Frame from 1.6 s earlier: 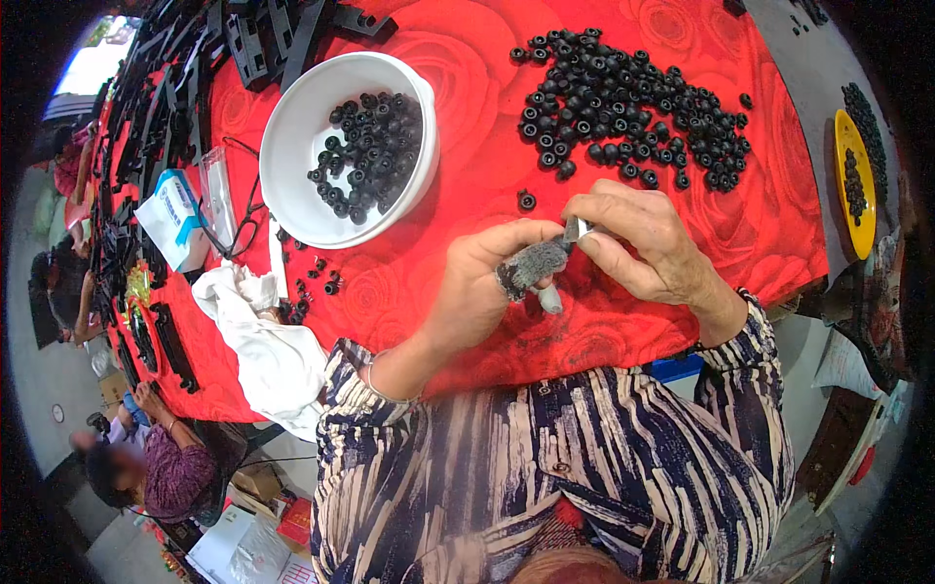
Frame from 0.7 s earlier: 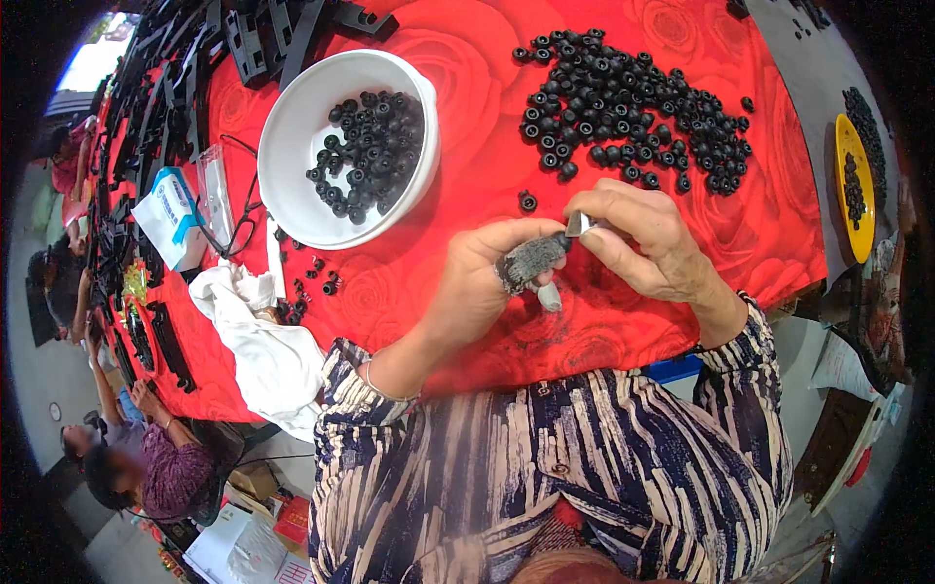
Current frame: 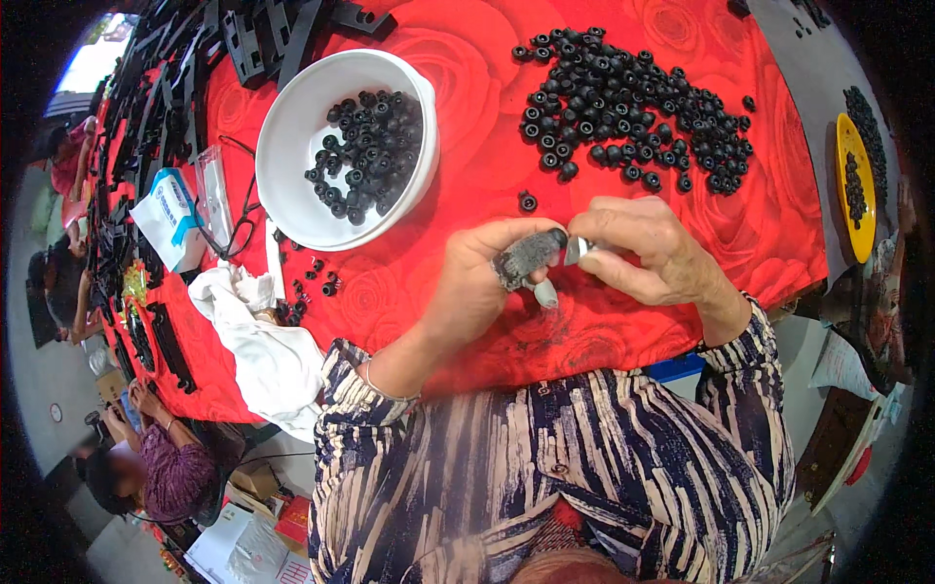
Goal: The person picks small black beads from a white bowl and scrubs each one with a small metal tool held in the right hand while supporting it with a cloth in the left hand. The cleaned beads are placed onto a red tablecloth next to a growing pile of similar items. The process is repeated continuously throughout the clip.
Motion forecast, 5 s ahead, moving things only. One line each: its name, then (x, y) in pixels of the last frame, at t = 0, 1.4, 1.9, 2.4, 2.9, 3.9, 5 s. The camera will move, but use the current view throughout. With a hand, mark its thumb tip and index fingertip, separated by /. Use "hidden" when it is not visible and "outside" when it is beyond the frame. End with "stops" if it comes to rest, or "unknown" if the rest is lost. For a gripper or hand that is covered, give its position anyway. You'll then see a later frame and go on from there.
small metal blade: (576, 250) (608, 233) (603, 230) (603, 248) (610, 267) (605, 213) (588, 213)
small black bead: (527, 201) (527, 201) (529, 194) (567, 238) (578, 254) (565, 233) (563, 233)
left hand: (540, 252)/(558, 231) (478, 222)/(494, 189) (520, 208)/(533, 181) (538, 227)/(562, 229) (556, 255)/(574, 256) (555, 254)/(574, 219) (549, 256)/(572, 216)
right hand: (592, 258)/(581, 241) (588, 224)/(602, 207) (596, 229)/(594, 208) (583, 255)/(570, 226) (588, 272)/(573, 238) (614, 225)/(599, 196) (599, 232)/(591, 202)

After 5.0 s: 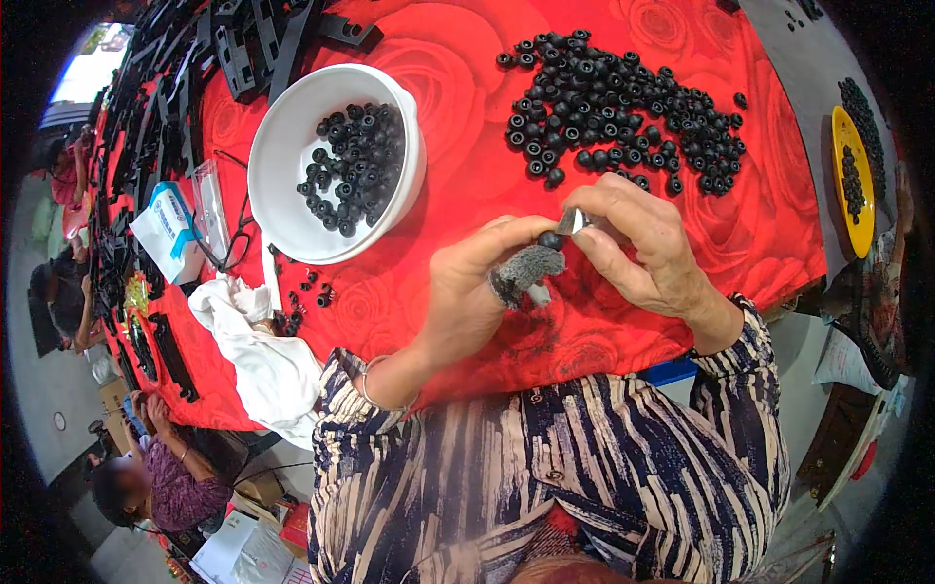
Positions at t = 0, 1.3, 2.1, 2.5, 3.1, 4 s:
small metal blade: (573, 220) (568, 234) (568, 242) (573, 233) (565, 224) (566, 223)
left hand: (535, 264)/(557, 224) (528, 268)/(555, 241) (531, 268)/(557, 253) (522, 250)/(545, 233) (531, 257)/(555, 231) (530, 252)/(553, 228)
right hand: (585, 239)/(576, 209) (582, 245)/(570, 226) (584, 250)/(572, 234) (581, 247)/(572, 228) (576, 239)/(570, 216) (575, 236)/(570, 214)

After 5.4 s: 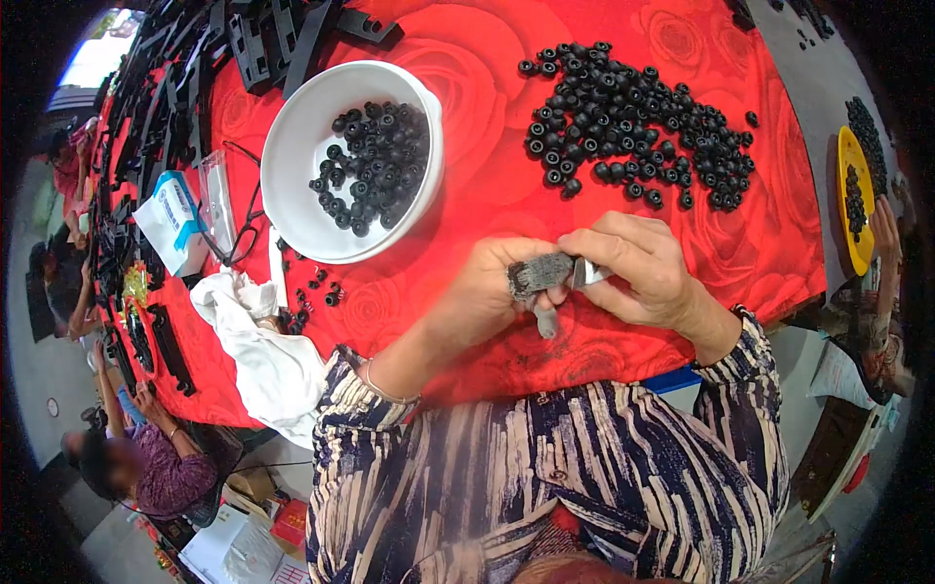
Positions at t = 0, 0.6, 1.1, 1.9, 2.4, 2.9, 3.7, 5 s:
small metal blade: (586, 273) (619, 308) (615, 279) (602, 315) (624, 302) (584, 228) (580, 234) (577, 241)
small black bead: (568, 260) (570, 253) (563, 249) (577, 282) (571, 252) stops
left hand: (558, 273)/(575, 269) (549, 259)/(572, 242) (553, 271)/(565, 237) (559, 278)/(576, 278) (552, 264)/(573, 244) (544, 264)/(567, 238) (542, 260)/(565, 238) (544, 252)/(568, 243)
right hand: (583, 283)/(572, 240) (581, 271)/(592, 259) (581, 280)/(591, 247) (578, 310)/(575, 266) (585, 281)/(590, 249) (599, 240)/(587, 223) (595, 245)/(586, 227) (592, 255)/(583, 240)

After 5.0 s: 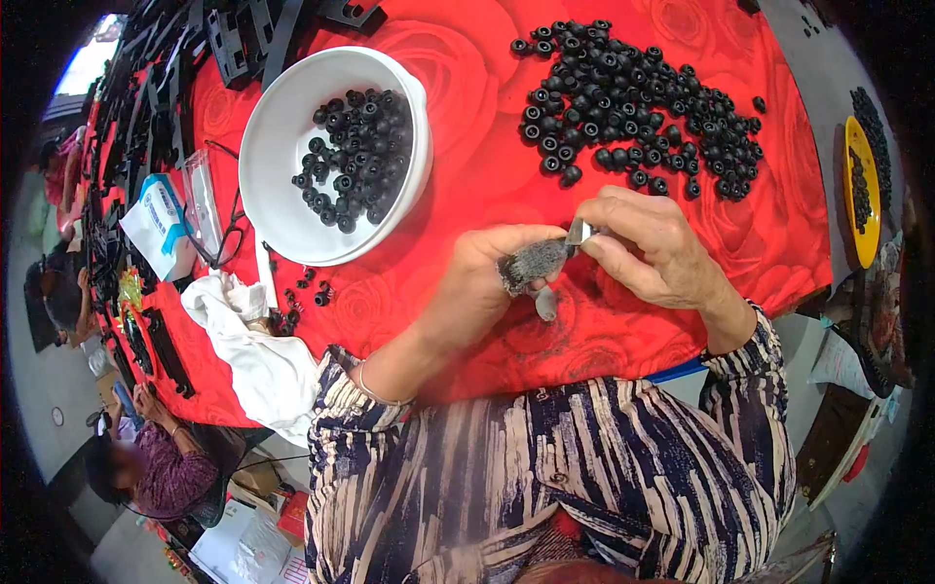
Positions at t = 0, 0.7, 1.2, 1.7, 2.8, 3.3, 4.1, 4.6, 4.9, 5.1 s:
small metal blade: (579, 232) (609, 290) (607, 175) (631, 216) (621, 218) (647, 222) (625, 291) (627, 319) (630, 339) (626, 336)
small black bead: (603, 156) (603, 156) (606, 152) (589, 202) (566, 228) (551, 227) (577, 273) (581, 270) (587, 268) (584, 259)
left hand: (543, 244)/(568, 233) (553, 257)/(573, 252) (374, 192)/(363, 150) (403, 199)/(397, 141) (558, 249)/(569, 211) (548, 249)/(553, 209) (552, 265)/(577, 262) (564, 272)/(587, 253) stops
right hand: (595, 247)/(585, 231) (582, 279)/(581, 240) (608, 178)/(618, 155) (592, 216)/(599, 196) (581, 233)/(565, 224) (599, 240)/(581, 218) (580, 288)/(570, 249) (583, 285)/(578, 250) (599, 282)/(596, 257) (600, 283)/(597, 259)

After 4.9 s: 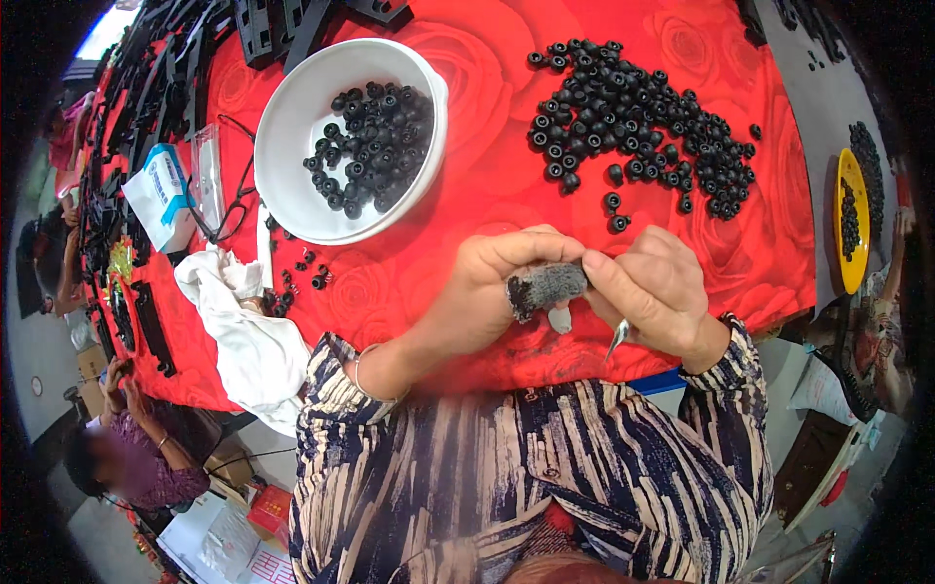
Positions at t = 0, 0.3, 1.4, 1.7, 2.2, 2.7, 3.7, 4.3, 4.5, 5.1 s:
small metal blade: (618, 339) (615, 336) (586, 226) (585, 227) (584, 228) (580, 243) (585, 227) (577, 241) (608, 244) (615, 315)
small black bead: (583, 269) (580, 260) (565, 241) (565, 242) (564, 239) (563, 253) (564, 245) (558, 245) (561, 249) (575, 261)
left hand: (561, 273)/(586, 260) (566, 269)/(588, 254) (548, 258)/(570, 228) (548, 259)/(570, 229) (552, 256)/(570, 229) (543, 260)/(566, 247) (544, 250)/(566, 235) (538, 252)/(559, 236) (542, 253)/(563, 242) (549, 258)/(579, 252)
right hand: (591, 285)/(592, 258) (592, 287)/(592, 261) (597, 240)/(587, 217) (596, 244)/(586, 217) (596, 247)/(588, 219) (593, 255)/(583, 235) (599, 244)/(590, 222) (593, 252)/(586, 234) (598, 262)/(590, 230) (577, 283)/(589, 254)

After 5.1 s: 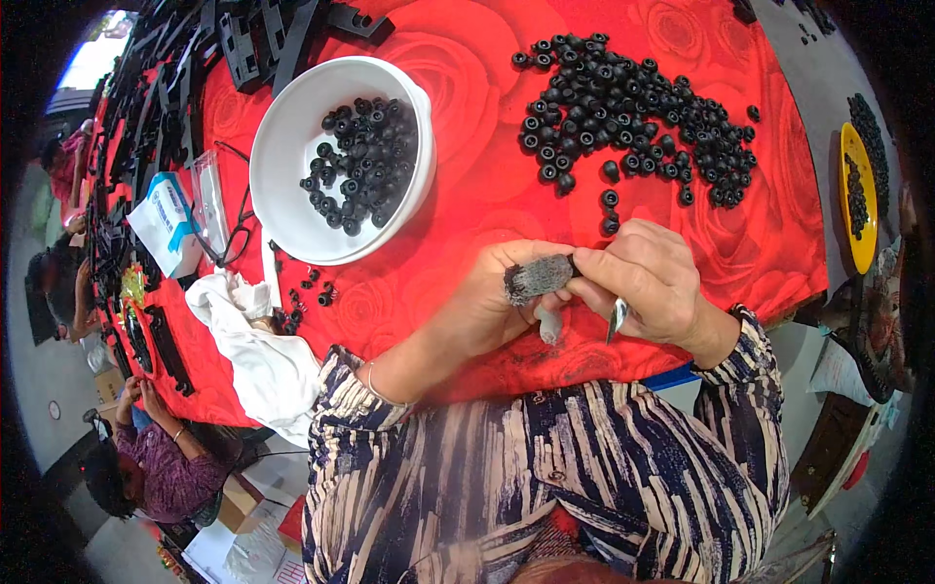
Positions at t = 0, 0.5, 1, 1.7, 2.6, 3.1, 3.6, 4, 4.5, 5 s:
small metal blade: (617, 317) (608, 310) (595, 241) (581, 229) (575, 235) (586, 250) (604, 272) (606, 295) (605, 308) (606, 300)
small black bead: (574, 264) (572, 261) (551, 242) (560, 246) (558, 249) (541, 231) (570, 260) (574, 279) stops
left hand: (548, 263)/(579, 254) (553, 273)/(573, 251) (534, 254)/(548, 229) (541, 261)/(556, 232) (538, 265)/(556, 241) (525, 247)/(539, 220) (543, 256)/(572, 248) (548, 269)/(575, 262) (553, 273)/(584, 274) (553, 278)/(585, 265)
right hand: (578, 286)/(586, 257) (578, 284)/(588, 261) (592, 261)/(588, 220) (593, 239)/(586, 217) (587, 246)/(582, 226) (595, 262)/(587, 240) (587, 280)/(580, 245) (589, 287)/(577, 265) stops

